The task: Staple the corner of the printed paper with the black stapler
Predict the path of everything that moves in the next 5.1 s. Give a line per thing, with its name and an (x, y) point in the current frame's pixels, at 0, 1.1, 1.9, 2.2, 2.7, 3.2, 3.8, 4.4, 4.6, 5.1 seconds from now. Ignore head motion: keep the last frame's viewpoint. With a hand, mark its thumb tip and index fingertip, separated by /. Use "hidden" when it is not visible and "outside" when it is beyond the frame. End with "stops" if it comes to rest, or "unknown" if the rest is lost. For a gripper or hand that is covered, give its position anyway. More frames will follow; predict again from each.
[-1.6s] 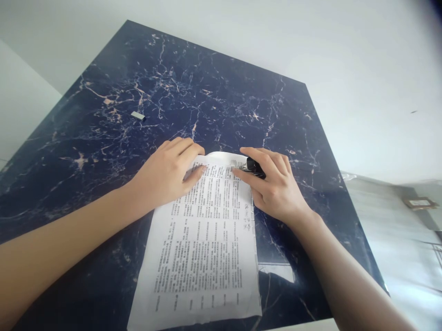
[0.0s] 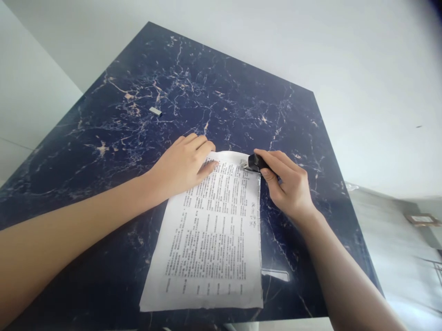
black stapler: (259, 165) (252, 165) (271, 164) (285, 154) (307, 146) (232, 178) (243, 183) (241, 181) (258, 164) (250, 165)
printed paper sheets: (211, 227) (211, 227) (214, 228) (215, 231) (217, 221) (233, 211) stops
left hand: (216, 163)/(215, 155) (215, 162)/(215, 155) (214, 162)/(214, 154) (213, 160)/(215, 148) (213, 191)/(228, 172) (222, 201)/(232, 160) (219, 202)/(232, 158) (195, 116)/(218, 132) (193, 110)/(218, 128) (211, 145)/(221, 141)
right hand: (265, 170)/(253, 152) (261, 170)/(245, 153) (271, 167)/(263, 150) (287, 159)/(284, 143) (299, 158)/(304, 153) (238, 188)/(240, 179) (267, 186)/(249, 175) (249, 191)/(243, 180) (267, 178)/(260, 162) (272, 184)/(253, 171)

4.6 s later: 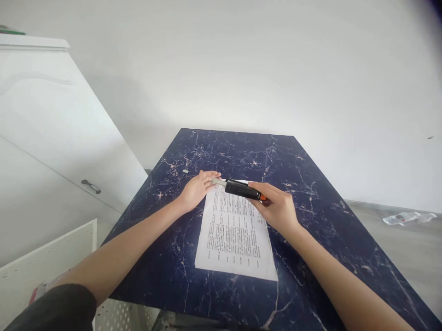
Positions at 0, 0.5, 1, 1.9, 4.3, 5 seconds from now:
black stapler: (244, 191) (237, 192) (234, 200) (235, 199) (236, 204) (235, 203)
left hand: (204, 170)/(219, 175) (216, 184)/(222, 182) (209, 176)/(208, 171) (231, 218)/(230, 205) (215, 203)/(220, 193) (215, 204)/(218, 198)
right hand: (251, 199)/(245, 190) (254, 202)/(240, 195) (241, 208)/(238, 200) (235, 218)/(226, 218) (279, 284)/(275, 294) (263, 206)/(257, 203)

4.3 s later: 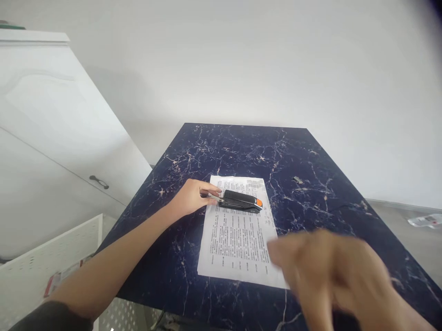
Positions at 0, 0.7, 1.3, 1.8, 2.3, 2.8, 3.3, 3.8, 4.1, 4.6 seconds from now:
black stapler: (240, 201) (239, 200) (239, 199) (239, 199) (240, 198) (308, 215) stops
printed paper sheets: (240, 227) (240, 227) (240, 227) (240, 227) (240, 224) (307, 244) stops
left hand: (217, 201)/(223, 190) (217, 201)/(221, 194) (214, 195)/(218, 191) (220, 192)/(226, 189) (202, 175)/(203, 172) (202, 174)/(201, 167) (202, 174)/(201, 166) (202, 174)/(201, 167) (202, 174)/(201, 167) (173, 163)/(164, 158)
right hand: (287, 297)/(282, 314) (270, 205)/(262, 202) (249, 209)/(246, 196) (248, 209)/(245, 195) (250, 211)/(242, 197) (318, 231)/(308, 214) (386, 195)/(375, 206) (369, 197)/(365, 206) (370, 197)/(359, 206) (313, 228)/(304, 206)

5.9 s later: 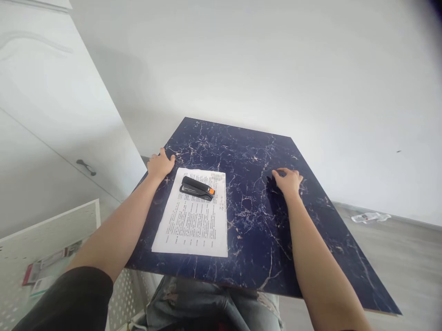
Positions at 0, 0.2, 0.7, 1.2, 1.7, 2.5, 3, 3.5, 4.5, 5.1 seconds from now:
black stapler: (198, 188) (198, 188) (198, 188) (198, 188) (194, 188) (235, 199) (289, 186) (276, 189) (272, 192) (265, 190)
printed paper sheets: (195, 211) (195, 211) (195, 211) (195, 211) (195, 212) (237, 225) (234, 225) (232, 219) (238, 233) (238, 230)
small strip of staples: (277, 176) (275, 175) (219, 158) (186, 152) hidden hidden (188, 154) stops
left hand: (174, 155)/(163, 151) (174, 155)/(162, 151) (173, 155)/(162, 151) (174, 156)/(162, 151) (174, 156)/(162, 151) (174, 152)/(163, 147) (231, 187)/(233, 175) (230, 183)/(237, 182) (232, 188)/(236, 187) (232, 189)/(236, 187)
right hand: (273, 171)/(276, 171) (276, 176)/(274, 174) (221, 161)/(218, 156) (185, 154)/(186, 151) (198, 196)/(194, 189) (238, 207)/(235, 198) (289, 188)/(285, 180) (277, 192)/(272, 187) (269, 193)/(263, 186) (264, 192)/(258, 184)

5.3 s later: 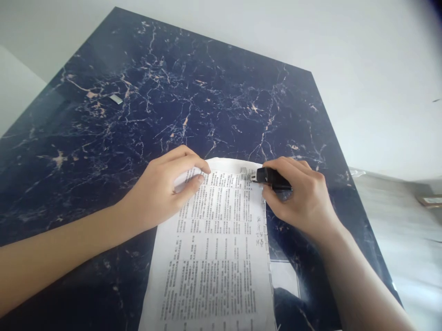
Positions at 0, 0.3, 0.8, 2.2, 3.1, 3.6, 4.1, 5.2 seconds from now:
black stapler: (272, 179) (274, 179) (266, 177) (270, 175) (259, 174) (257, 174) (250, 173) (294, 169)
printed paper sheets: (212, 244) (209, 244) (211, 243) (217, 246) (212, 250) (210, 249) (211, 250) (219, 253)
right hand: (267, 182)/(256, 169) (257, 196)/(251, 186) (248, 193)/(239, 183) (266, 180)/(259, 165) (260, 179)/(247, 158) (258, 180)/(245, 160) (257, 179)/(240, 162) (269, 184)/(255, 177)

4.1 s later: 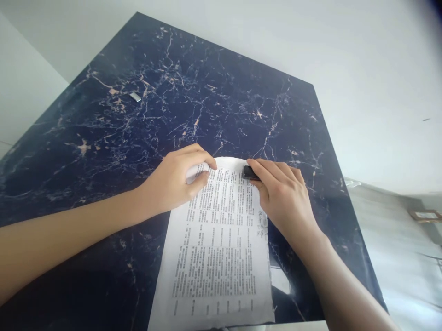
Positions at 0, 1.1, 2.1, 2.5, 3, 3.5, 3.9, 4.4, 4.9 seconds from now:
black stapler: (253, 173) (293, 172) (293, 172) (293, 172) (293, 172) (293, 172) (289, 165) (275, 160) (244, 174)
printed paper sheets: (218, 235) (223, 238) (220, 237) (221, 237) (227, 237) (228, 239) (224, 237) (224, 219) (229, 210)
left hand: (208, 172)/(217, 171) (209, 172)/(219, 173) (209, 171)/(218, 172) (209, 172)/(218, 172) (209, 173)/(216, 173) (208, 173)/(217, 173) (207, 177)/(215, 172) (219, 196)/(225, 157) (222, 193)/(219, 155)
right hand: (260, 178)/(246, 161) (272, 182)/(260, 175) (258, 185)/(249, 174) (264, 197)/(242, 174) (270, 195)/(247, 179) (270, 190)/(244, 176) (296, 169)/(299, 151) (288, 169)/(286, 154) (276, 171)/(267, 159)

